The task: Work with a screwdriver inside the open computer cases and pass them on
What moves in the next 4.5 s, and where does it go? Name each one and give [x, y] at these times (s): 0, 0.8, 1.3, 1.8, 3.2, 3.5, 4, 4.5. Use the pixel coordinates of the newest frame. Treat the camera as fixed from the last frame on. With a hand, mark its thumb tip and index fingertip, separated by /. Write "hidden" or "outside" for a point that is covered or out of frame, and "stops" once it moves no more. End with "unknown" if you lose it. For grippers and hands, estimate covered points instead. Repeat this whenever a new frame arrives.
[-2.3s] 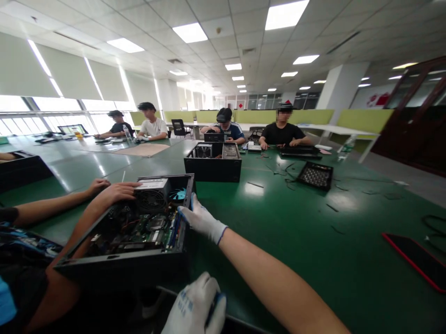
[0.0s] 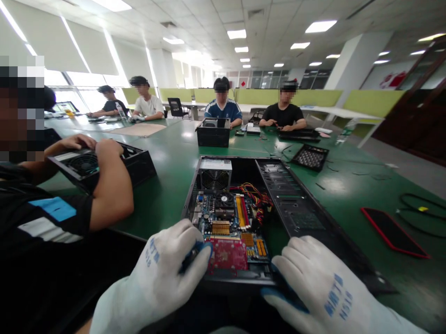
large black computer case with red card: [251, 223] [250, 237] [250, 237] [254, 237] [246, 244] stops
small black CPU cooler fan: [224, 201] [224, 201] [229, 206] [246, 199] stops
left hand: [203, 246]/[198, 253] [215, 277]/[204, 287] [215, 277]/[204, 284] [225, 262]/[215, 264] [228, 220]/[228, 212] [229, 221]/[228, 213] [229, 224]/[229, 214] [228, 226]/[229, 213]
right hand: [272, 288]/[275, 271] [231, 229]/[238, 210] [236, 217]/[235, 202] [250, 211]/[249, 198] stops

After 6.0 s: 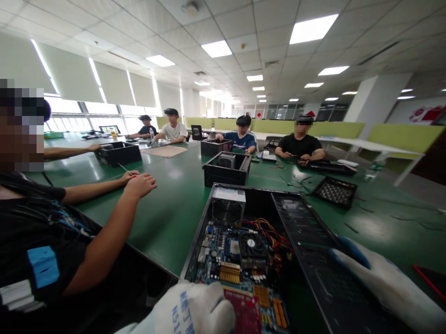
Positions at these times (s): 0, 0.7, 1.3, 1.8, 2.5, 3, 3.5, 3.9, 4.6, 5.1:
large black computer case with red card: [261, 260] [166, 211] [141, 182] stops
black computer case with dark motherboard: [227, 170] [227, 170] [224, 171] [226, 177] [248, 226] [267, 262] [261, 264] [273, 275] [271, 274] [274, 277]
round CPU fan with green label: hidden hidden hidden hidden [244, 242] [244, 242] [244, 242] [242, 245] [260, 236] [271, 231]
right hand: [333, 245]/[324, 237] [210, 190]/[211, 193] [226, 179]/[231, 168] [226, 181]/[234, 178] [259, 271]/[274, 272] outside outside/[296, 325] [251, 267]/[253, 259] [269, 256]/[271, 255] [277, 239]/[277, 239]

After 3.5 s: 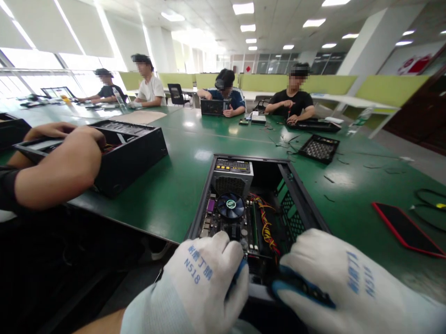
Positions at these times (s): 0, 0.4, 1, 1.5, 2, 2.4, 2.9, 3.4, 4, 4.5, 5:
black computer case with dark motherboard: [251, 223] [264, 232] [261, 231] [264, 233] [265, 233] [265, 233] [265, 233] [265, 233] [265, 233] [265, 233] [251, 223]
round CPU fan with green label: [231, 206] [231, 207] [250, 196] [260, 190] [261, 188] hidden hidden hidden hidden [254, 202] [242, 214]
left hand: [244, 265]/[235, 270] [243, 263]/[233, 269] [241, 262]/[234, 270] [240, 262]/[234, 270] [246, 217]/[242, 210] [231, 221]/[241, 207] [231, 215]/[235, 208] [232, 213]/[237, 206] [243, 213]/[242, 207] [245, 211]/[244, 201] [258, 287]/[242, 277]
right hand: [282, 283]/[282, 268] [240, 224]/[242, 216] [257, 213]/[260, 212] [265, 197]/[265, 196] [264, 198]/[266, 195] [266, 198]/[263, 195] [266, 199]/[263, 196] [266, 199]/[263, 197] [264, 199]/[262, 197] [258, 209]/[259, 208] [309, 227]/[299, 204]

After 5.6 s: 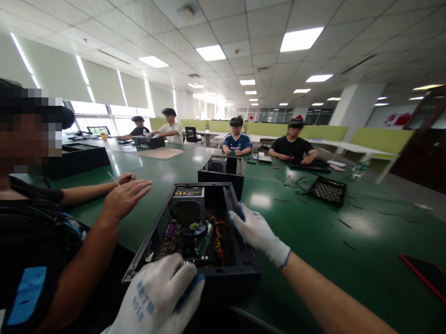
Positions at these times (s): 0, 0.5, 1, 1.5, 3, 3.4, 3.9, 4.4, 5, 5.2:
black computer case with dark motherboard: [195, 237] [135, 184] stops
black computer case with blue-logo fan: [222, 173] [222, 173] [219, 176] [225, 187] [249, 222] [249, 227] [249, 226] [247, 221] [248, 206] [249, 204]
left hand: [197, 279]/[195, 279] [218, 265]/[216, 270] [213, 255]/[214, 262] [214, 254]/[215, 259] [212, 254]/[209, 261] [212, 254]/[208, 261] [213, 254]/[209, 262] [213, 255]/[209, 262] [213, 263]/[212, 265] [211, 261]/[212, 263]
right hand: [230, 210]/[234, 207] [206, 200]/[212, 191] [222, 183]/[227, 173] [227, 194]/[236, 190] [253, 242]/[267, 237] [252, 242]/[266, 234] [252, 242]/[267, 235] [252, 241]/[266, 236] [256, 242]/[263, 232] [257, 241]/[263, 230]

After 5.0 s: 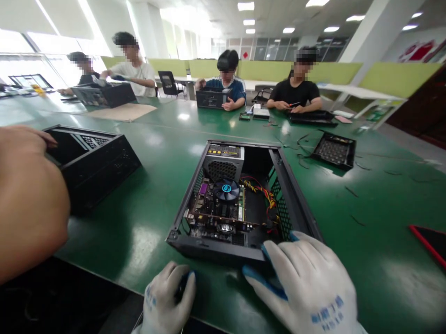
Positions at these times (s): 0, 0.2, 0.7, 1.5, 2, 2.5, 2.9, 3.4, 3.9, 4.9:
black computer case with blue-logo fan: [240, 202] [241, 199] [244, 208] [263, 263] [293, 323] outside outside outside outside outside
round CPU fan with blue label: [226, 190] [226, 190] [226, 190] [226, 190] [226, 190] [226, 190] [239, 237] [270, 231] [270, 221] hidden
left hand: [191, 275]/[191, 275] [189, 274]/[191, 275] [179, 276]/[181, 279] [191, 328]/[195, 314] outside outside outside [7, 253]/[103, 248] [250, 280]/[249, 260] [236, 259]/[241, 243]
right hand: [252, 269]/[264, 249] [254, 269]/[264, 248] [256, 275]/[266, 249] outside/[288, 315] outside outside [263, 293]/[267, 273] [291, 284]/[290, 278] [287, 246]/[282, 239] [288, 249]/[282, 242]

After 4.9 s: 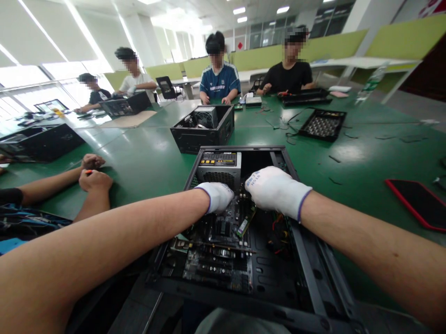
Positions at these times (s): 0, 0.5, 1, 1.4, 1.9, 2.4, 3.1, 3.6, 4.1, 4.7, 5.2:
black computer case with blue-logo fan: [240, 232] [240, 232] [240, 232] [240, 232] [225, 212] [137, 192] [87, 169] stops
black computer case with blue memory slots: [203, 128] [203, 128] [203, 128] [203, 128] [203, 128] [203, 128] [202, 135] [212, 161] [224, 194] [229, 228] [229, 228]
right hand: [256, 197]/[255, 195] [256, 197]/[255, 196] [256, 198]/[254, 196] [243, 209]/[247, 206] [275, 204]/[287, 171] [163, 170]/[171, 158] [200, 141]/[209, 135] [216, 174]/[230, 169] [254, 245]/[259, 231] unknown

